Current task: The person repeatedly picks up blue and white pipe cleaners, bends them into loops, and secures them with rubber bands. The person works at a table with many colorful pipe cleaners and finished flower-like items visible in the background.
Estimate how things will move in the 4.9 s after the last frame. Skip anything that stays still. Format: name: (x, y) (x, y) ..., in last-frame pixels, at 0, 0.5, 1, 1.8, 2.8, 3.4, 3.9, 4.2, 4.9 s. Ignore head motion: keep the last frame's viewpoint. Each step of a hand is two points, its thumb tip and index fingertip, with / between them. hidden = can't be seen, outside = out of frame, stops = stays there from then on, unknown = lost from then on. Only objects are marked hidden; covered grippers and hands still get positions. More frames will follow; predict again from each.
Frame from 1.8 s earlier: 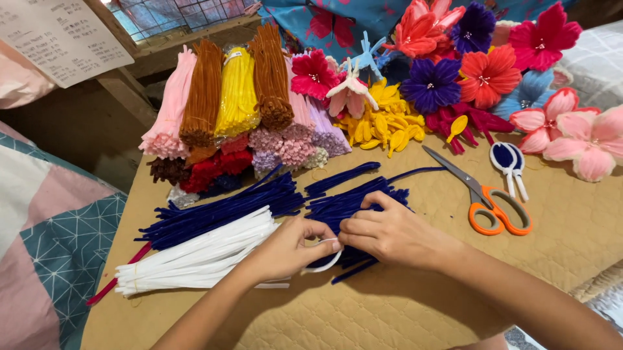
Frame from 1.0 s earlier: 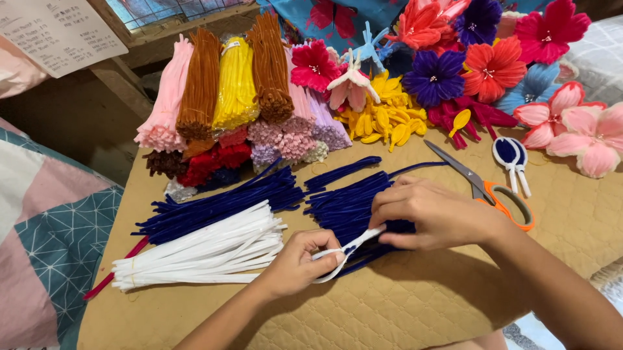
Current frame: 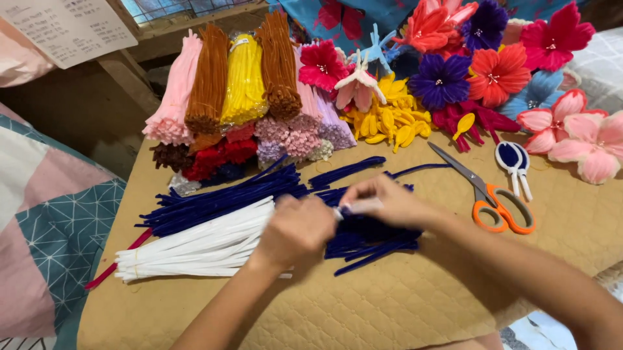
blue and white pipe cleaner petal: (340, 212) (343, 222) (345, 227) (331, 141) (385, 126) (493, 146) stops
long blue pipe cleaner: (422, 167) (422, 167) (422, 167) (422, 167) (422, 167) (422, 167) (422, 167) (403, 157) (313, 146)
left hand: (319, 213)/(323, 222) (342, 229)/(328, 234) (333, 240)/(342, 233) (327, 163)/(301, 137) (317, 151)/(314, 140) (302, 153)/(307, 147) (317, 156)/(321, 151) (306, 154)/(307, 146) (337, 170)/(336, 169)
right hand: (345, 216)/(344, 216) (347, 222)/(345, 222) (340, 220)/(348, 223) (344, 167)/(345, 175) (397, 147)/(397, 142) (502, 139)/(528, 147) (448, 166)/(450, 148) (428, 161)/(421, 157) (343, 156)/(341, 153)

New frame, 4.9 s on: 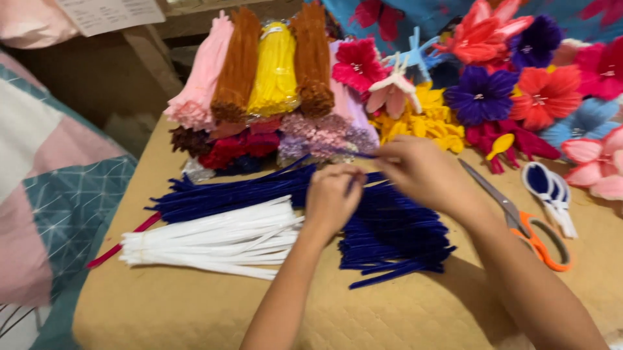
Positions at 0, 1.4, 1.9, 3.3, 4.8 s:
blue and white pipe cleaner petal: (537, 180) (543, 182) (451, 151) (398, 152) (398, 152)
pair of blue and white petals: (554, 189) (552, 183) (454, 150) (409, 148) (409, 148)
folded blue pipe cleaners: (373, 177) (425, 173) hidden hidden hidden
pile of short blue pipe cleaners: (391, 233) (402, 230) (396, 231) (390, 225) (376, 225)
left hand: (363, 179)/(362, 178) (385, 196)/(380, 181) (406, 216)/(382, 181) (406, 254)/(367, 184) (291, 138)/(297, 138)
right hand: (377, 166)/(373, 163) (526, 187)/(571, 169) (451, 161)/(448, 139) (392, 198)/(388, 195) (380, 162)/(376, 161)

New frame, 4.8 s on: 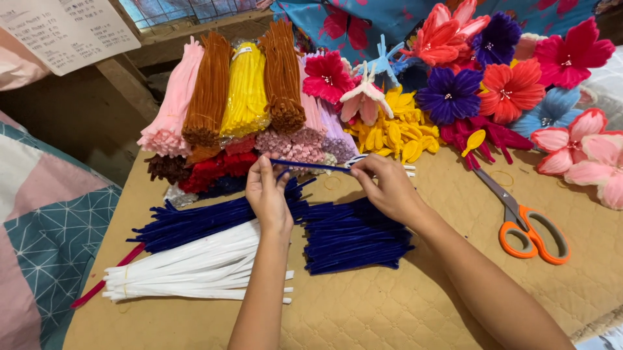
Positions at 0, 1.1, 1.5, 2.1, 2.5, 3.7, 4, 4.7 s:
short blue pipe cleaner: (310, 165) (339, 171) (326, 172) (306, 171) (292, 186) (252, 181) (258, 177) (320, 191)
short blue pipe cleaner: hidden hidden hidden hidden (340, 201) (309, 169) (317, 162) (359, 195)
left hand: (263, 158)/(270, 156) (326, 167)/(327, 166) (304, 164)/(308, 166) (283, 160)/(289, 161) (289, 159)/(298, 167) (259, 157)/(267, 152) (272, 155)/(279, 151) (356, 177)/(348, 173)
right hand: (354, 172)/(350, 172) (341, 182)/(344, 167) (339, 182)/(339, 174) (356, 242)/(359, 237) (364, 216)/(357, 215) (357, 176)/(352, 177) (366, 165)/(363, 162) (353, 179)/(362, 160)

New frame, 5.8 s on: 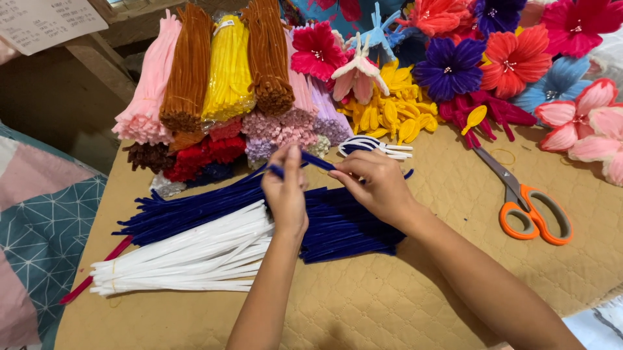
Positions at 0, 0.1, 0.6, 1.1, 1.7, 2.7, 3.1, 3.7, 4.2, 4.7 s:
short blue pipe cleaner: (276, 171) (293, 163) (263, 159) (285, 171) (257, 169) (246, 175) (287, 170) (307, 176) (274, 174) (294, 174)
short blue pipe cleaner: (316, 161) (319, 167) (266, 155) (288, 167) (261, 165) (248, 171) (290, 166) (314, 172) (278, 169) (301, 169)
short blue pipe cleaner: hidden hidden hidden (322, 154) (311, 162) (311, 144) (339, 162) (347, 181) (322, 157) (316, 154)
left hand: (295, 147)/(297, 148) (302, 146)/(319, 146) (271, 143)/(285, 134) (312, 152)/(305, 147) (275, 143)/(273, 144) (256, 148)/(261, 149) (316, 151)/(314, 153) (351, 163)/(344, 159) (297, 150)/(296, 154) (329, 151)/(326, 156)
right hand: (334, 170)/(332, 170) (329, 183)/(332, 170) (355, 220)/(353, 216) (340, 172)/(338, 180) (339, 182)/(334, 182) (363, 136)/(364, 140) (372, 128)/(369, 121) (346, 169)/(346, 130) (336, 165)/(339, 153) (336, 171)/(337, 166)

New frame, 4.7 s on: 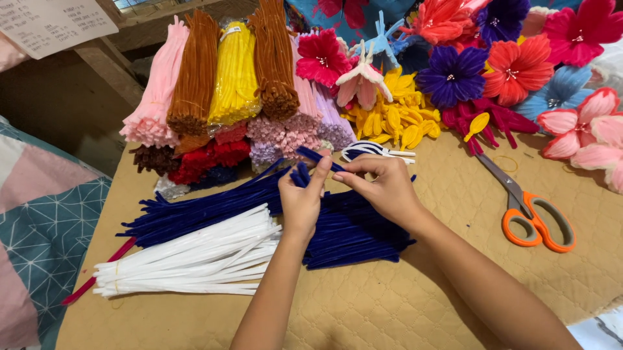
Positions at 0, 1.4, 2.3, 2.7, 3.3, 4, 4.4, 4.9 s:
short blue pipe cleaner: (297, 178) (311, 179) (310, 181) (317, 185) (296, 181) (306, 181) (306, 181) (286, 176)
short blue pipe cleaner: (304, 173) (316, 173) (311, 173) (315, 168) (305, 161) (318, 159) (323, 159) (296, 154)
short blue pipe cleaner: (319, 158) (333, 147) (319, 159) (323, 156) (322, 153) (332, 147) (329, 155) (300, 151)
left hand: (332, 155)/(329, 160) (340, 164)/(336, 166) (301, 153)/(304, 125) (302, 154)/(310, 131) (328, 159)/(321, 161) (350, 163)/(342, 164) (344, 171)/(340, 171) (319, 152)/(314, 167)
right hand: (339, 175)/(339, 170) (347, 168)/(346, 164) (331, 181)/(330, 180) (338, 171)/(336, 172) (339, 172)/(338, 171) (345, 167)/(342, 165) (345, 179)/(341, 178) (333, 183)/(329, 176)

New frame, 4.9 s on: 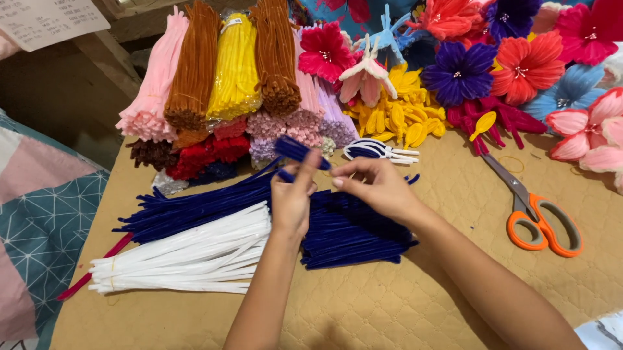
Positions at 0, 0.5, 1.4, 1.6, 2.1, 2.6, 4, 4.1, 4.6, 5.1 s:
short blue pipe cleaner: (286, 176) (312, 193) (325, 149) (330, 150) (343, 141) (334, 156) (335, 160) (333, 181) (319, 283) outside
short blue pipe cleaner: (297, 154) (290, 153) (317, 159) (321, 160) (323, 165) (275, 153) (328, 174) (329, 184) (317, 286) outside
short blue pipe cleaner: (301, 150) (293, 148) (321, 155) (325, 156) (328, 160) (277, 148) (328, 168) (329, 179) (320, 281) outside
left hand: (320, 151)/(315, 167) (304, 152)/(308, 171) (342, 166)/(339, 170) (347, 169)/(341, 170) (344, 168)/(340, 169) (292, 157)/(292, 158) (260, 174)/(273, 162) (280, 199)/(272, 165) (350, 291)/(338, 320) outside/(160, 333)
right hand: (334, 184)/(331, 176) (327, 198)/(324, 195) (345, 170)/(343, 167) (348, 174)/(345, 169) (348, 164)/(345, 161) (350, 165)/(350, 166) (357, 167)/(358, 165) (360, 178)/(364, 176) (325, 277)/(332, 275) (212, 299)/(228, 288)

